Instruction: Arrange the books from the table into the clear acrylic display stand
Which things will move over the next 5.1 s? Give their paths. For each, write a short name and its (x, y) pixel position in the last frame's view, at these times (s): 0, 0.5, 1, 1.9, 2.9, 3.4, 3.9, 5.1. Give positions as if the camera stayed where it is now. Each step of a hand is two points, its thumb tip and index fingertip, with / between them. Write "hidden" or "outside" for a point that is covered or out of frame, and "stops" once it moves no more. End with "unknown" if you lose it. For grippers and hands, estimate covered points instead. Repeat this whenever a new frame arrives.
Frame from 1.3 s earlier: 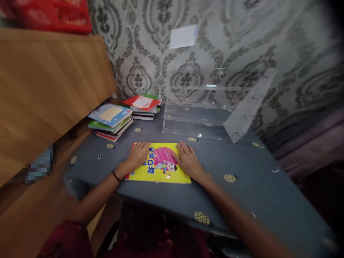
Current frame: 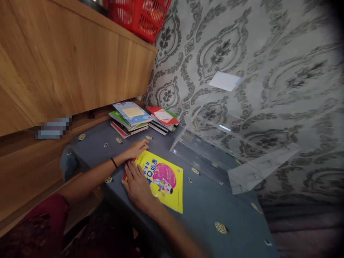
yellow workbook: (155, 178) (153, 177) (154, 176) (183, 167) (187, 160) (182, 163) (179, 160) (281, 72)
left hand: (147, 146)/(149, 145) (147, 150)/(150, 147) (158, 158)/(155, 155) (177, 145)/(167, 147) (164, 141)/(168, 155) (170, 147)/(167, 157) (169, 145)/(166, 151) (231, 69)/(227, 76)
right hand: (121, 180)/(123, 166) (144, 195)/(148, 176) (162, 196)/(165, 181) (191, 184)/(190, 181) (185, 177)/(180, 180) unknown

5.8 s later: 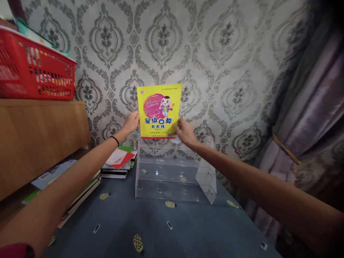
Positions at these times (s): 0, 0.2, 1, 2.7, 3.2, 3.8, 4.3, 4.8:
yellow workbook: (159, 113) (159, 116) (158, 121) stops
red picture puzzle book: (118, 158) (118, 158) (118, 158) (118, 158) (118, 158) (118, 158) (114, 157) (111, 152)
left hand: (140, 115)/(142, 118) (140, 118)/(142, 122) (141, 122)/(141, 125) unknown

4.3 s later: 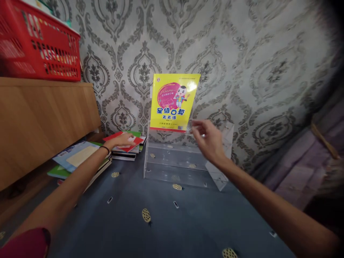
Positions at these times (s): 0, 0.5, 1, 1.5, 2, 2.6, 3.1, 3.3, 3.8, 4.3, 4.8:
red picture puzzle book: (124, 141) (120, 136) (104, 125) (108, 143) (119, 187) (124, 196) (122, 220) (122, 234) stops
left hand: (134, 143)/(133, 138) (125, 135)/(128, 134) (87, 112)/(88, 117) (93, 122)/(94, 128) (115, 153)/(113, 157) (113, 172)/(113, 168) (108, 182)/(111, 182) (110, 185)/(113, 186) (109, 186)/(113, 186) (107, 185)/(115, 186) (107, 185)/(115, 186)
right hand: (192, 129)/(190, 123) (157, 202)/(150, 201) (156, 202)/(151, 201) (155, 200)/(152, 197) (154, 200)/(152, 197) (148, 209)/(144, 202) (145, 217)/(140, 217) (144, 219)/(139, 221) (116, 224)/(111, 215) (105, 212)/(105, 197) (109, 212)/(116, 191)

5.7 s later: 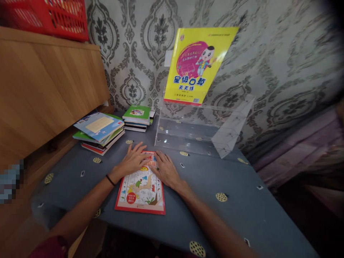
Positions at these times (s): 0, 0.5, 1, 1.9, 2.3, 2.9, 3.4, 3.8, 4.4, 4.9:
left hand: (146, 159)/(150, 155) (131, 155)/(134, 151) (126, 153)/(132, 150) (126, 153)/(133, 151) (125, 153)/(133, 150) (130, 156)/(132, 151) (130, 156)/(132, 151) (131, 156)/(133, 150) (150, 159)/(159, 153) (149, 159)/(159, 154)
right hand: (150, 165)/(153, 154) (150, 165)/(152, 154) (149, 165)/(149, 155) (128, 178)/(122, 171) (123, 203)/(115, 194) (121, 214)/(114, 203) (138, 181)/(135, 170) (154, 163)/(152, 154) (154, 164)/(151, 154) (160, 190)/(152, 180)

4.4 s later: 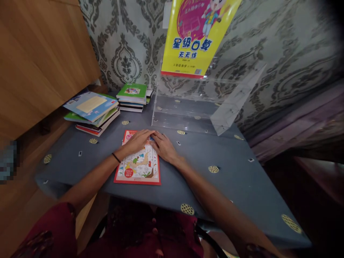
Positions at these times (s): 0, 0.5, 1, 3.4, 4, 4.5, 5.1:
red picture puzzle book: (139, 156) (139, 156) (139, 156) (139, 156) (139, 156) (145, 124) (146, 154)
left hand: (147, 139)/(157, 133) (146, 138)/(156, 133) (146, 139)/(156, 133) (130, 145)/(131, 140) (132, 148)/(124, 142) (132, 126)/(133, 125) (148, 173)/(153, 160)
right hand: (151, 143)/(149, 134) (157, 166)/(149, 157) (160, 193)/(150, 179) (131, 142)/(124, 140) (161, 142)/(158, 137) (176, 130)/(162, 131) (166, 141)/(163, 135)

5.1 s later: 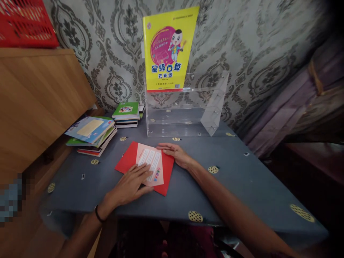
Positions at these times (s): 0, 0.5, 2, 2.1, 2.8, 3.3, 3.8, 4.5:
left hand: (150, 185)/(154, 171) (145, 156)/(144, 147) (125, 157)/(124, 151) (127, 156)/(125, 151) (128, 140)/(131, 140) (132, 141)/(135, 142) (139, 146)/(140, 144) (149, 153)/(149, 148)
right hand: (162, 151)/(159, 145) (162, 153)/(158, 146) (130, 158)/(128, 148) (130, 158)/(129, 148) (130, 157)/(132, 146) (143, 161)/(147, 148) (158, 162)/(158, 151) (159, 209)/(150, 181)

